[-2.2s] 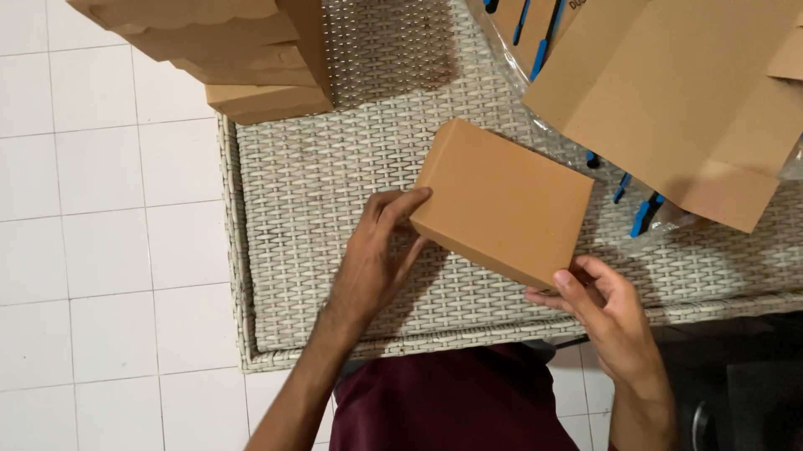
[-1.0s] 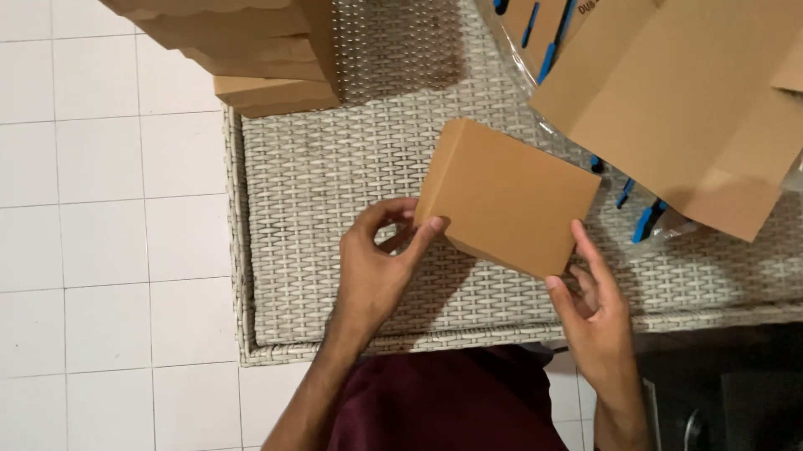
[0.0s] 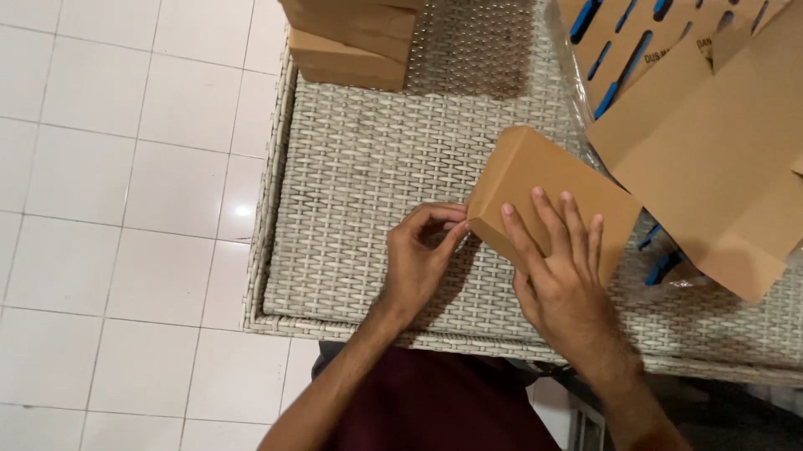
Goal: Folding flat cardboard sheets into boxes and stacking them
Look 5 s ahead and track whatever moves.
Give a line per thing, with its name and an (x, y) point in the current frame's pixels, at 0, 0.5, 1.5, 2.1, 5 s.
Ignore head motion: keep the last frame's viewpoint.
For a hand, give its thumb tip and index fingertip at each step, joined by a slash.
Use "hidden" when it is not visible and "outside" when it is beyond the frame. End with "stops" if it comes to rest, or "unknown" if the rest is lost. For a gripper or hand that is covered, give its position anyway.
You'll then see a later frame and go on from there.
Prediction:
folded brown cardboard box: (552, 208) (552, 206) (558, 214) (539, 219) (453, 48)
die-cut cardboard box sheet with scalloped flaps: (718, 144) (718, 144) (718, 144) (718, 144) (793, 129)
left hand: (471, 226)/(466, 217) (485, 218)/(473, 189) (568, 200)/(532, 130) (522, 272)/(495, 152) (584, 391)/(567, 388)
right hand: (520, 267)/(503, 211) (496, 268)/(500, 211) (588, 250)/(662, 198) (561, 281)/(633, 223) (756, 258)/(760, 254)

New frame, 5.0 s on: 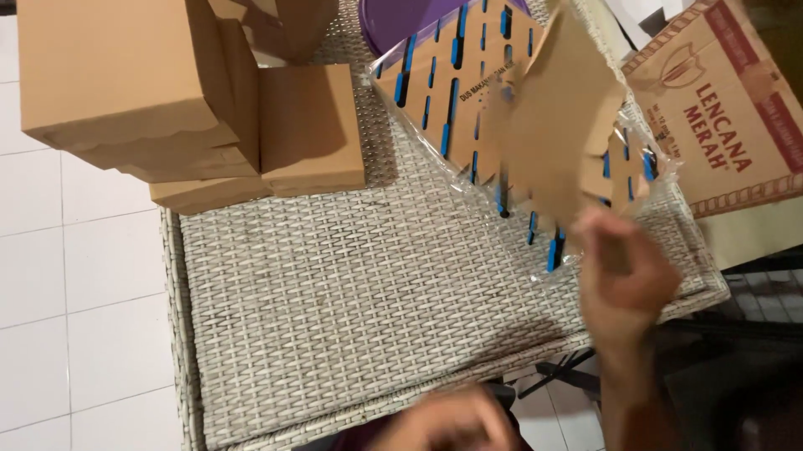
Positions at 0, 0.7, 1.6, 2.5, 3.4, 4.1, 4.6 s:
die-cut cardboard box sheet with scalloped flaps: (558, 125) (439, 253) (432, 227) (415, 228) (430, 230) (449, 225) (448, 238)
left hand: (482, 405)/(470, 408) (382, 382)/(333, 332) (385, 356)/(365, 309) (376, 346)/(349, 311) (373, 336)/(332, 303) (373, 336)/(356, 303) (388, 350)/(339, 296)
right hand: (581, 230)/(582, 226) (406, 383)/(393, 354) (490, 352)/(499, 301) (479, 331)/(490, 309) (480, 335)/(495, 320) (498, 333)/(536, 285) (513, 324)/(537, 276)

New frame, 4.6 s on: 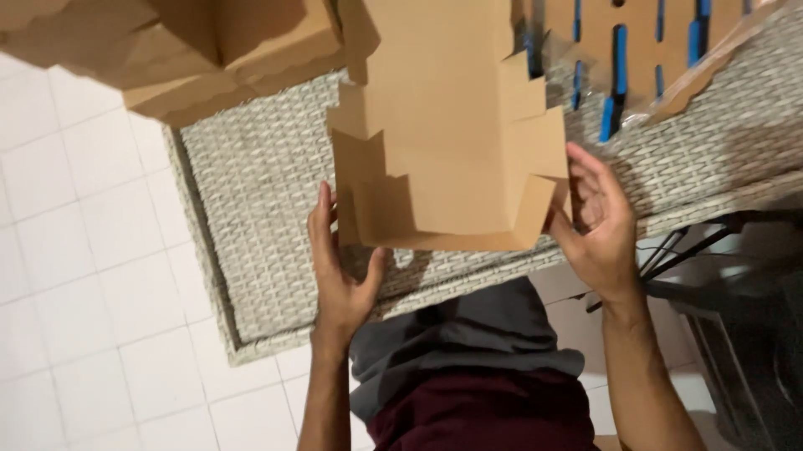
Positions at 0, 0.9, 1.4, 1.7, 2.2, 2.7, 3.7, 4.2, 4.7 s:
die-cut cardboard box sheet with scalloped flaps: (439, 100) (439, 92) (450, 110) (462, 116) (458, 132) (460, 137) (474, 163) (475, 155) (485, 161)
left hand: (381, 243)/(314, 185) (399, 248)/(338, 184) (328, 233)/(324, 184) (386, 154)/(373, 86) (388, 155)/(354, 69) (384, 157)/(340, 67) (404, 175)/(378, 109) (404, 181)/(399, 108) (482, 121)/(506, 91)
right hand: (541, 209)/(573, 143) (521, 89)/(525, 65) (537, 65)/(568, 86) (544, 73)/(595, 78) (534, 115)/(576, 85) (544, 118)/(562, 94) (556, 110)/(584, 60) (535, 106)/(544, 80) (539, 93)/(549, 90)

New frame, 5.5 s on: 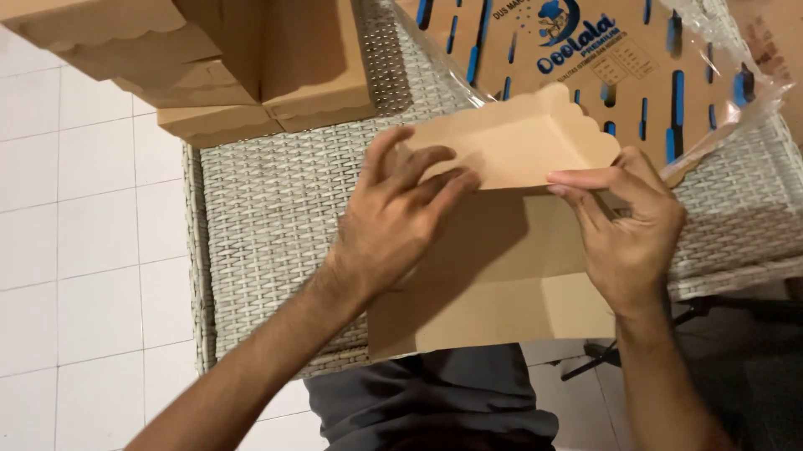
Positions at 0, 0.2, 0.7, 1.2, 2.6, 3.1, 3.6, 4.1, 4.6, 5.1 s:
die-cut cardboard box sheet with scalloped flaps: (496, 219) (494, 221) (490, 213) (480, 213) (485, 188) (501, 168) (491, 171) (470, 174) stops
left hand: (434, 205)/(472, 168) (417, 183)/(440, 177) (422, 176)/(418, 167) (433, 186)/(423, 165) (378, 212)/(331, 168) (388, 316)/(346, 251) (402, 304)/(373, 251) (406, 288)/(380, 229) (403, 280)/(380, 231) (503, 325)/(514, 301)
right hand: (553, 179)/(561, 170) (555, 183)/(562, 173) (565, 180)/(575, 167) (559, 170)/(558, 161) (577, 142)/(576, 126) (590, 177)/(640, 127) (580, 293)/(602, 243) (547, 300)/(553, 253) (550, 284)/(553, 244) (531, 280)/(569, 223)

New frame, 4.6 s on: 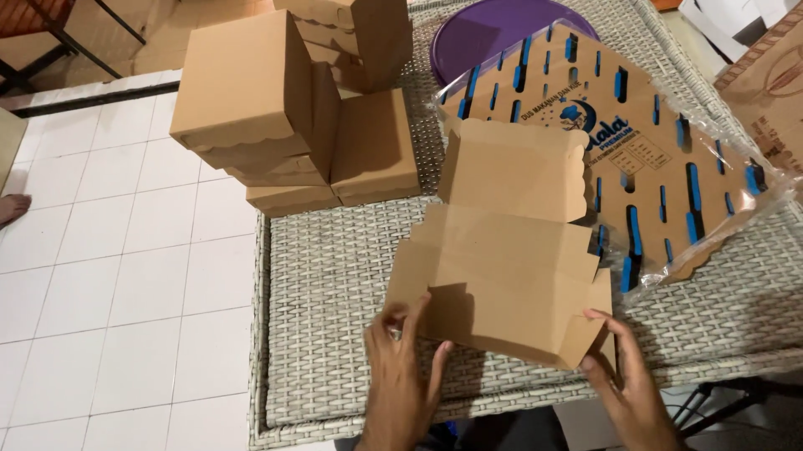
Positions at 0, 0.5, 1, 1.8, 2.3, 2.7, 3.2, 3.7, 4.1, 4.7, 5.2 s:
die-cut cardboard box sheet with scalloped flaps: (504, 248) (505, 243) (485, 236) (475, 226) (475, 225) (476, 224) (478, 223) (511, 218) (489, 219) (485, 225) (484, 225)
left hand: (448, 342)/(428, 296) (544, 392)/(553, 367) (550, 358)/(539, 343) (533, 318)/(527, 322) (543, 313)/(521, 324) (523, 305)/(515, 325) (523, 301)/(518, 316) (512, 310)/(514, 323) (483, 319)/(488, 346) (497, 331)/(501, 355) (505, 335)/(510, 355)
right hand: (587, 353)/(588, 314) (568, 348)/(601, 295) (564, 345)/(564, 324) (550, 324)/(546, 306) (548, 335)/(541, 316) (552, 329)/(549, 312) (553, 326)/(548, 312) (571, 332)/(574, 316) (537, 346)/(546, 322) (550, 347)/(562, 326) (552, 351)/(556, 335)

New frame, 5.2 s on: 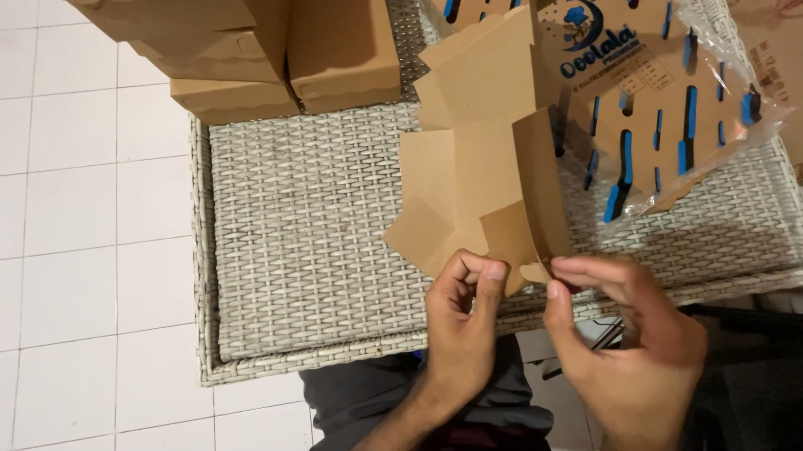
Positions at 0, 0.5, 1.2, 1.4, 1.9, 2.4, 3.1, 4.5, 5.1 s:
die-cut cardboard box sheet with scalloped flaps: (486, 132) (491, 128) (488, 128) (487, 127) (499, 128) (505, 128) (532, 112) (524, 123) (507, 120)
left hand: (498, 263)/(501, 284) (502, 259)/(509, 277) (507, 254)/(509, 276) (510, 256)/(511, 277) (509, 258)/(512, 278) (515, 258)/(516, 277) (533, 253)/(545, 246) (548, 266)/(549, 251) (540, 262)/(545, 251)
right hand: (554, 279)/(561, 262) (555, 274)/(571, 265) (549, 260)/(570, 247) (550, 260)/(574, 246) (554, 261)/(580, 245) (546, 261)/(572, 259) (560, 256)/(580, 247) (566, 254)/(578, 257) (560, 251)/(566, 254)

